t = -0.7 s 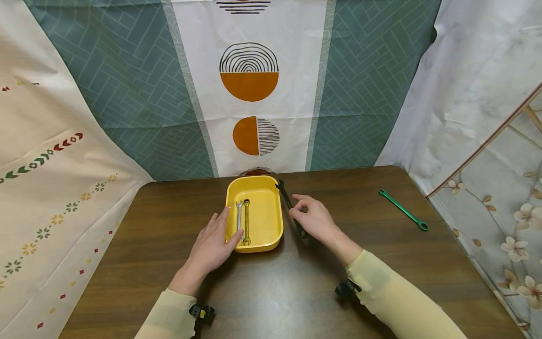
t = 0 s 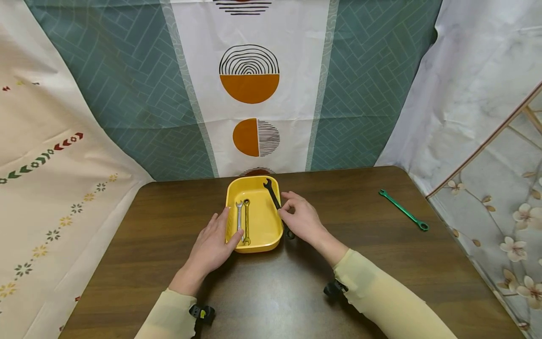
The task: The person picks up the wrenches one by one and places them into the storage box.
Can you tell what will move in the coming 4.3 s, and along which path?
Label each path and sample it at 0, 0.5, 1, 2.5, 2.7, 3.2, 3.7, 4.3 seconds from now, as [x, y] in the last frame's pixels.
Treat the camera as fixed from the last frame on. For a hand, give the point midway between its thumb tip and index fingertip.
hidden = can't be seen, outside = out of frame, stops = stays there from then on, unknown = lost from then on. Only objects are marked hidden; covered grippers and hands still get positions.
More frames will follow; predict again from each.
black wrench: [279, 208] [270, 212] [263, 214] [260, 217] stops
right hand: [277, 214] [270, 218] [264, 220] [260, 221] [261, 223] stops

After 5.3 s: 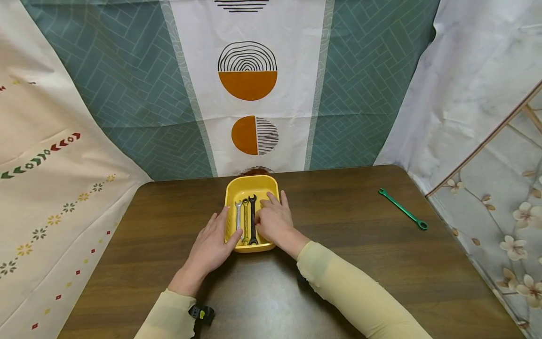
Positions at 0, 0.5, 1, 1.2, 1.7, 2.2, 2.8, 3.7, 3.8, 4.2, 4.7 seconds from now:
right hand: [255, 224] [255, 224] [253, 220] [252, 215] [250, 210] [254, 206] [259, 204] [271, 201] [272, 201] [279, 200] [286, 200]

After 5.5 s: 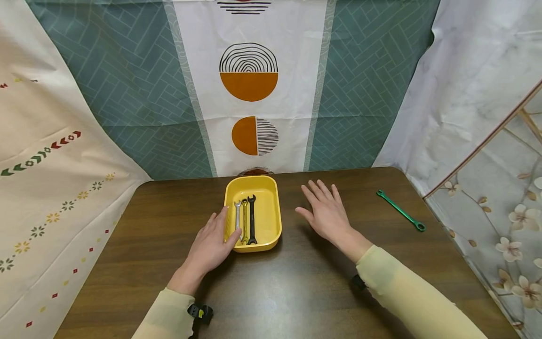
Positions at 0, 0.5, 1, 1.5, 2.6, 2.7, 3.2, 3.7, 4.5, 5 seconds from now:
right hand: [297, 198] [305, 197] [311, 197] [317, 197] [335, 195] [336, 195] [344, 194] [352, 193] [362, 194] [370, 196]

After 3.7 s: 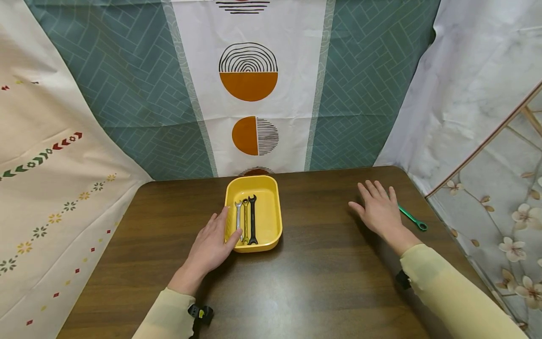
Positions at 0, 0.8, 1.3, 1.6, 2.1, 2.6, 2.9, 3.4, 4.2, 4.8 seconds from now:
right hand: [353, 193] [364, 193] [371, 195] [374, 196] [380, 198] [385, 200] [388, 200] [391, 202] [395, 206] [401, 210]

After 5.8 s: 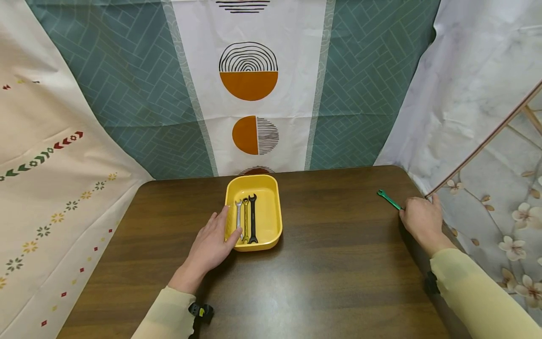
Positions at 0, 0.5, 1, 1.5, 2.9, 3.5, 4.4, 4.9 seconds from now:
green wrench: [401, 210] [401, 211] [401, 211] [401, 211] [400, 212] [396, 211] [391, 210] [388, 209]
right hand: [404, 213] [402, 217] [401, 217] [400, 218] [400, 217] [398, 217] [393, 214] [390, 214]

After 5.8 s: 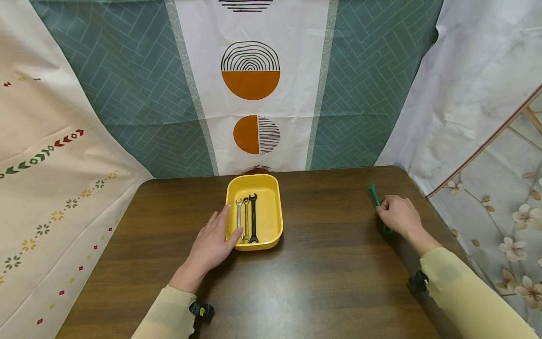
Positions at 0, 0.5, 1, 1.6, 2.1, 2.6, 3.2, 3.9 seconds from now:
green wrench: [380, 209] [375, 207] [369, 206] [361, 204] [355, 204] [349, 204] [341, 205] [333, 206]
right hand: [382, 212] [376, 211] [369, 209] [360, 207] [355, 208] [348, 207] [341, 208] [333, 210]

